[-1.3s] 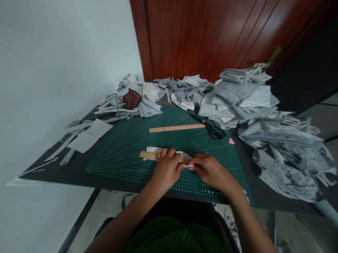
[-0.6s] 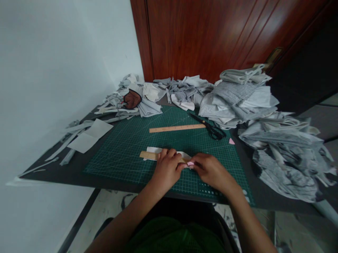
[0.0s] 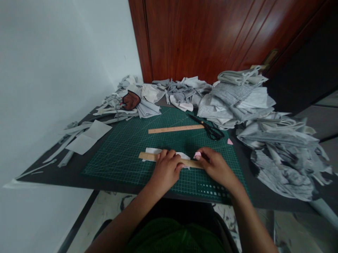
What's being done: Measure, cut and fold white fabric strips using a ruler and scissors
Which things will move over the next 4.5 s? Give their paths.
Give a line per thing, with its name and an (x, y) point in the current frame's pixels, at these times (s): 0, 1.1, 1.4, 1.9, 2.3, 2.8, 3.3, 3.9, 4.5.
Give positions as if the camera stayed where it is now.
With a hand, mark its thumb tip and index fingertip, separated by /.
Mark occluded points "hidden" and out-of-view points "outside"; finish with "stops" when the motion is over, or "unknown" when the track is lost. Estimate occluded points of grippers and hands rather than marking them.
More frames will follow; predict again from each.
pink tailor's chalk: (198, 155) (186, 180) (185, 180) (186, 181) (187, 180) (168, 191) outside (149, 153) (149, 150)
left hand: (182, 164)/(180, 165) (176, 162)/(179, 166) (176, 167)/(180, 165) (179, 175)/(168, 156) (183, 183)/(171, 160) (183, 186)/(172, 161) (189, 193)/(171, 160) stops
right hand: (197, 155)/(196, 159) (192, 179)/(178, 175) (191, 180)/(180, 176) (190, 181)/(181, 178) (189, 181)/(182, 179) (169, 192)/(161, 190) outside (152, 154)/(150, 155) (148, 152)/(148, 156)

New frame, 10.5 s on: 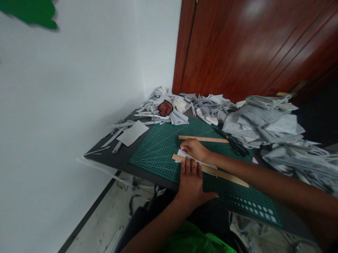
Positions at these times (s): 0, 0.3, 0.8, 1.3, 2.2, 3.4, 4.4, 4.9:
pink tailor's chalk: (182, 150) (183, 149) (185, 148) (184, 150) (183, 150) (183, 150) (219, 156) (218, 148)
left hand: (220, 197)/(199, 164) (220, 196)/(199, 164) (220, 196)/(199, 163) (220, 196)/(198, 163) (220, 196)/(199, 164) (219, 196)/(199, 164) (218, 192)/(201, 163) (217, 190)/(200, 164)
right hand: (183, 147)/(182, 153) (183, 146)/(182, 152) (186, 144)/(183, 148) (184, 146)/(182, 151) (183, 147)/(181, 152) (183, 147)/(180, 150) (219, 150)/(217, 154) (221, 142)/(217, 147)

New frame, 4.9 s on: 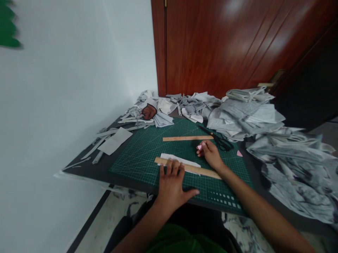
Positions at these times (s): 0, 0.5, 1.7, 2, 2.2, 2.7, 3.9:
wide wooden ruler: (191, 169) (192, 168) (195, 170) (195, 169) (195, 169) (196, 169) (197, 164)
pink tailor's chalk: (200, 148) (208, 154) hidden hidden hidden hidden hidden
left hand: (199, 191)/(184, 165) (199, 190)/(184, 165) (198, 189)/(184, 164) (198, 190)/(185, 162) (198, 191)/(185, 162) (198, 190)/(185, 169) (195, 186)/(189, 170)
right hand: (201, 141)/(200, 146) (198, 162)/(204, 162) (202, 175)/(205, 175) (202, 173)/(206, 174) (202, 172)/(206, 172) (201, 171)/(206, 172) (204, 169)/(210, 168)

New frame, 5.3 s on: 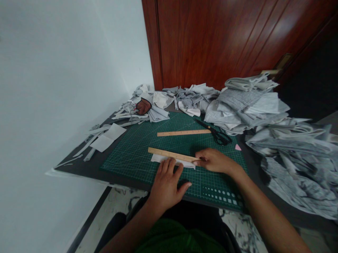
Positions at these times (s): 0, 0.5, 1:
wide wooden ruler: (189, 159) (192, 149) (189, 149)
right hand: (194, 162)/(202, 167) (196, 154)/(203, 160) (201, 146)/(204, 148)

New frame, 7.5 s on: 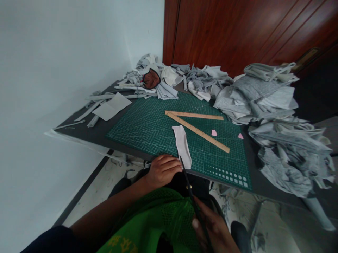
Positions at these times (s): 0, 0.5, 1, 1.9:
black scissors: (191, 193) (192, 194) (190, 188) (190, 186)
left hand: (181, 169)/(183, 170) (183, 170)/(182, 170) (182, 170)/(182, 171) (179, 163)/(182, 162)
right hand: (194, 217)/(185, 195) (198, 219)/(189, 199) (194, 208)/(186, 192) (193, 203)/(182, 189)

